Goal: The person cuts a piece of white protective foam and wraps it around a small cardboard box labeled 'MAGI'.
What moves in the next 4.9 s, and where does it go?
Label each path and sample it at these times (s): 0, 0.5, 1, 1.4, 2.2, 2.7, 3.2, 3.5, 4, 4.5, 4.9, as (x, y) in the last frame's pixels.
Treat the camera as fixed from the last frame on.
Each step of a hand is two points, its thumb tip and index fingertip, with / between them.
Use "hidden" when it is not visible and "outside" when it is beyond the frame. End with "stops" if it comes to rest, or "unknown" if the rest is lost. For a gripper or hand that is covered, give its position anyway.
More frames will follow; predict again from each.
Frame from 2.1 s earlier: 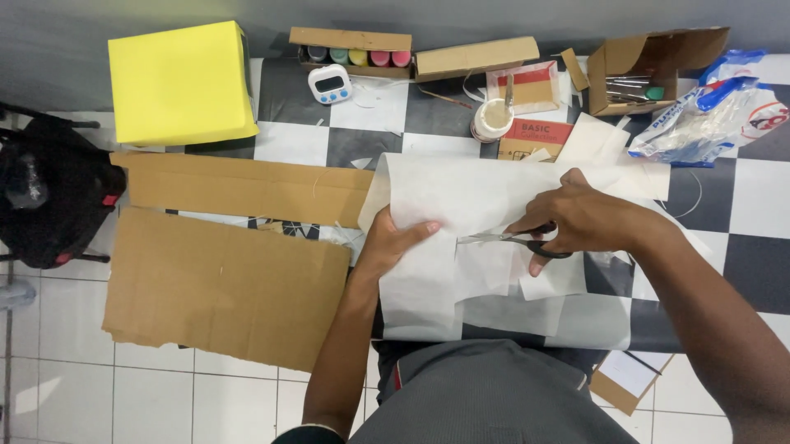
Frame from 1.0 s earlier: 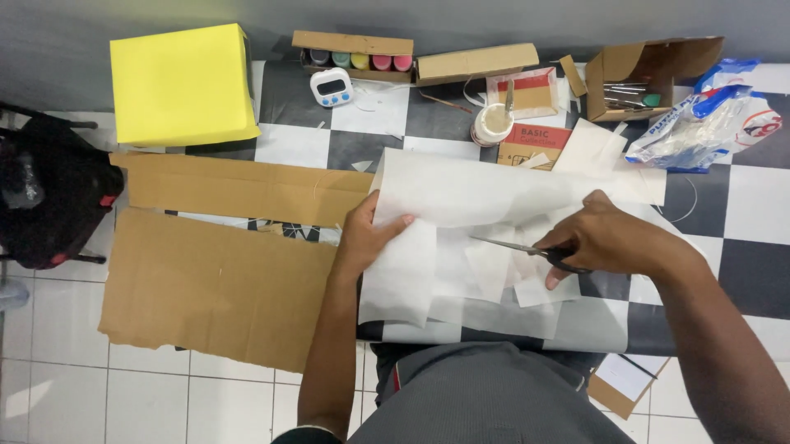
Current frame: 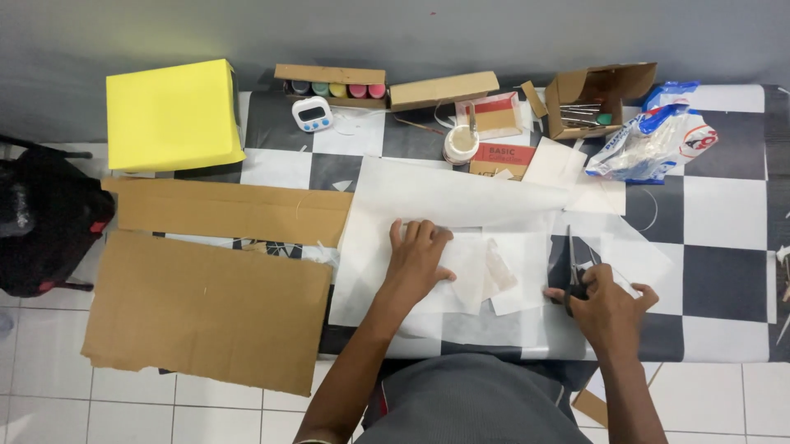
small white foam square: (444, 269) (450, 262) (451, 260) (459, 254) (447, 256) (448, 255) (451, 260) (453, 256) (451, 258) (444, 266) (437, 264)
left hand: (453, 277)/(445, 240) (448, 255)/(443, 246) (441, 251)/(429, 231) (452, 253)/(433, 241) (430, 244)/(427, 242) (420, 243)/(422, 242) (412, 247)/(422, 250) (414, 237)/(430, 240) (414, 243)/(411, 227) (404, 237)/(413, 227) (395, 239)/(403, 234)
right hand: (547, 292)/(589, 284) (509, 286)/(519, 262) (489, 283)/(496, 275) (478, 250)/(474, 241) (466, 259)/(480, 212) (470, 261)/(479, 225) (470, 264)/(486, 215) (487, 252)/(495, 235) (478, 263)/(487, 237) (466, 272)/(475, 268) (471, 261)/(472, 275)

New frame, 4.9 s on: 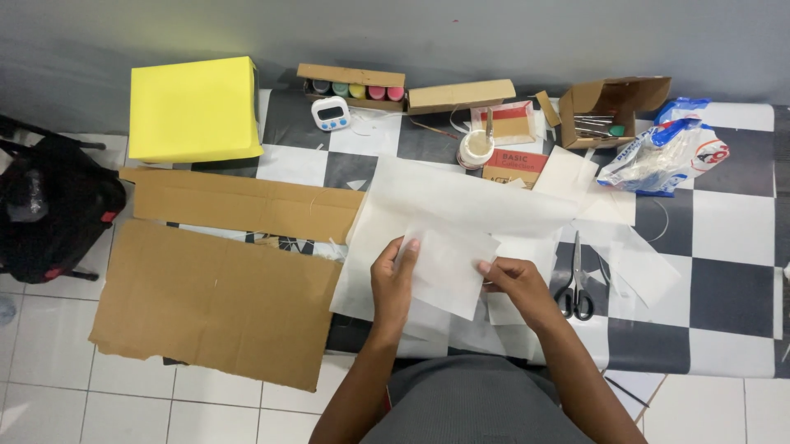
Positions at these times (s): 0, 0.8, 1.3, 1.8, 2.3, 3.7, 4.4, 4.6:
left hand: (408, 241)/(416, 237) (412, 251)/(414, 250) (415, 254)/(417, 252) (419, 255)/(419, 249) (420, 259)/(421, 251) (420, 257)/(419, 249) (417, 249)/(416, 246) (420, 249)/(416, 249)
right hand: (480, 267)/(480, 280) (493, 259)/(491, 246) (497, 258)/(496, 244) (502, 257)/(502, 240) (501, 258)/(506, 242) (499, 259)/(498, 241) (492, 260)/(487, 249) (493, 262)/(487, 248)

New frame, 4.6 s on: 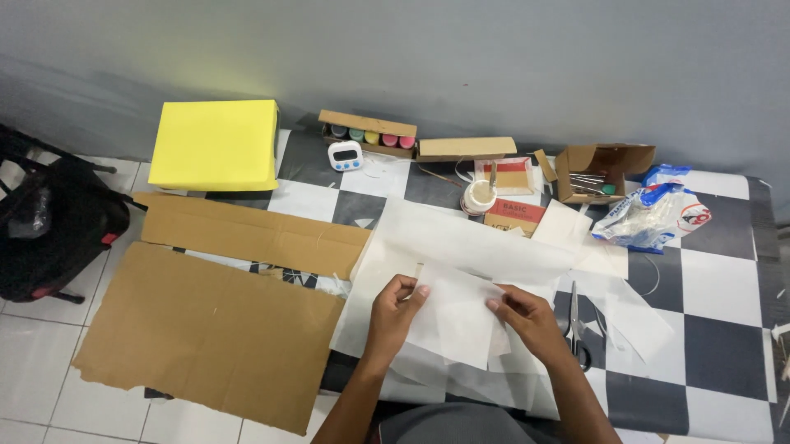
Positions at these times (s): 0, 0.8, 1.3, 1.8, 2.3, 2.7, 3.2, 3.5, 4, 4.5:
small white foam square: (453, 314) (453, 303) (450, 301) (447, 296) (440, 285) (442, 291) (449, 290) (457, 294) (463, 291) (463, 286)
red and brown MAGI cardboard piece: hidden hidden hidden hidden (444, 287) (443, 294) (453, 290) (458, 295) (464, 294) (464, 289)
left hand: (422, 289)/(418, 289) (447, 304)/(437, 278) (441, 292)/(440, 281) (442, 290)/(425, 268) (438, 296)/(441, 275) (434, 291)/(441, 269) (441, 290)/(448, 277) (447, 290)/(451, 271) (450, 285)/(459, 270) (452, 298)/(460, 270)
right hand: (492, 306)/(486, 291) (484, 282)/(483, 257) (491, 280)/(487, 269) (476, 294)/(473, 288) (436, 326)/(441, 316) (454, 309)/(468, 270) (465, 298)/(478, 287) (475, 297)/(481, 277) (472, 298)/(481, 292) (472, 292)/(481, 287)

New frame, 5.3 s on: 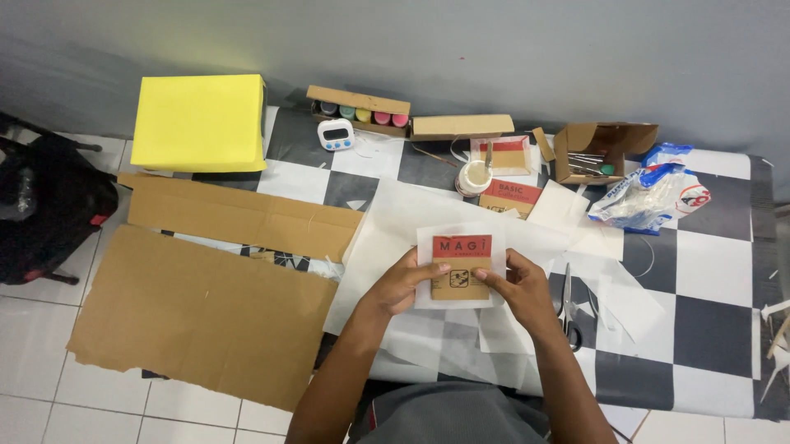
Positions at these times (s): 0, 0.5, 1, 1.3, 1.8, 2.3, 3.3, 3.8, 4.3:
black-handled scissors: (567, 310) (567, 310) (567, 310) (567, 310) (567, 310) (567, 310) (565, 316) (523, 324) (509, 310)
small white foam square: (460, 266) (462, 266) (462, 261) (460, 260) (459, 262) (461, 260) (450, 243) (457, 241) (450, 238)
red and brown MAGI cardboard piece: (462, 268) (462, 266) (462, 261) (459, 259) (459, 262) (460, 260) (448, 245) (457, 244) (450, 241)
left hand: (452, 267)/(460, 244) (449, 268)/(458, 244) (450, 267)/(456, 239) (447, 265)/(452, 237) (448, 270)/(454, 239) (451, 266)/(456, 237) (437, 249)/(442, 224) (444, 250)/(452, 223) (437, 247)/(443, 220)
right hand: (470, 272)/(483, 267) (473, 272)/(485, 266) (475, 265)/(485, 261) (474, 271)/(483, 262) (475, 273)/(482, 263) (476, 272)/(484, 263) (561, 347)/(568, 328) (525, 358)/(502, 310) (505, 345)/(491, 301)

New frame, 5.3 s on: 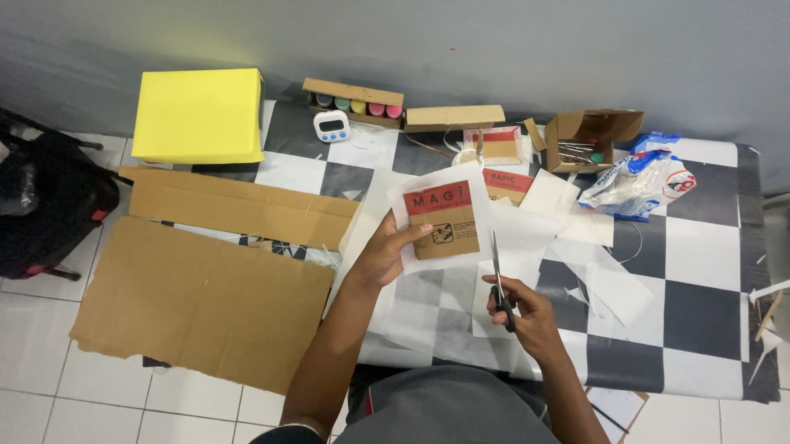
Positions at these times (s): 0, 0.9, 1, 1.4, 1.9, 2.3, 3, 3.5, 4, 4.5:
black-handled scissors: (499, 282) (499, 280) (499, 279) (499, 275) (499, 276) (502, 275) (499, 271) stops
small white foam square: (441, 218) (444, 223) (443, 223) (443, 222) (442, 222) (446, 226) (443, 224) (449, 231) (445, 229) (450, 233)
red and brown MAGI cardboard piece: (441, 221) (445, 225) (445, 224) (444, 223) (442, 223) (446, 227) (443, 226) (449, 232) (445, 230) (450, 236)
left hand: (429, 229)/(429, 195) (433, 233)/(434, 199) (433, 232)/(433, 199) (431, 230)/(431, 198) (431, 231)/(431, 197) (437, 235)/(438, 201) (434, 232)/(434, 198) (438, 238)/(437, 205) stops
right hand: (489, 321)/(488, 279) (487, 319)/(486, 273) (487, 319)/(486, 272) (488, 312)/(488, 270) (487, 314)/(488, 271) (489, 315)/(489, 269) (488, 308)/(489, 267) stops

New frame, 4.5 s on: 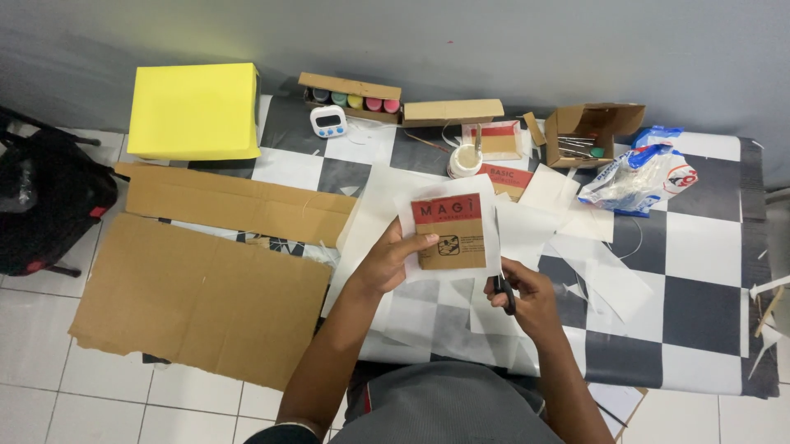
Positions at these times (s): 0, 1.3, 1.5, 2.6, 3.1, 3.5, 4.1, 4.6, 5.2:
black-handled scissors: (501, 263) (503, 256) (502, 254) (506, 252) (506, 252) (508, 251) (526, 246) (526, 240) (511, 243)
left hand: (436, 237)/(438, 203) (440, 241)/(442, 205) (438, 240)/(442, 205) (444, 245)/(449, 211) (446, 246)/(450, 209) (448, 249)/(452, 214) (446, 248)/(449, 211) (435, 238)/(434, 207) (442, 242)/(432, 212)
right hand: (487, 302)/(488, 258) (488, 293)/(491, 250) (486, 293)/(490, 251) (487, 287)/(493, 242) (488, 288)/(493, 244) (488, 285)/(495, 241) (489, 273)/(504, 246) (496, 260)/(503, 238) (477, 258)/(491, 246)

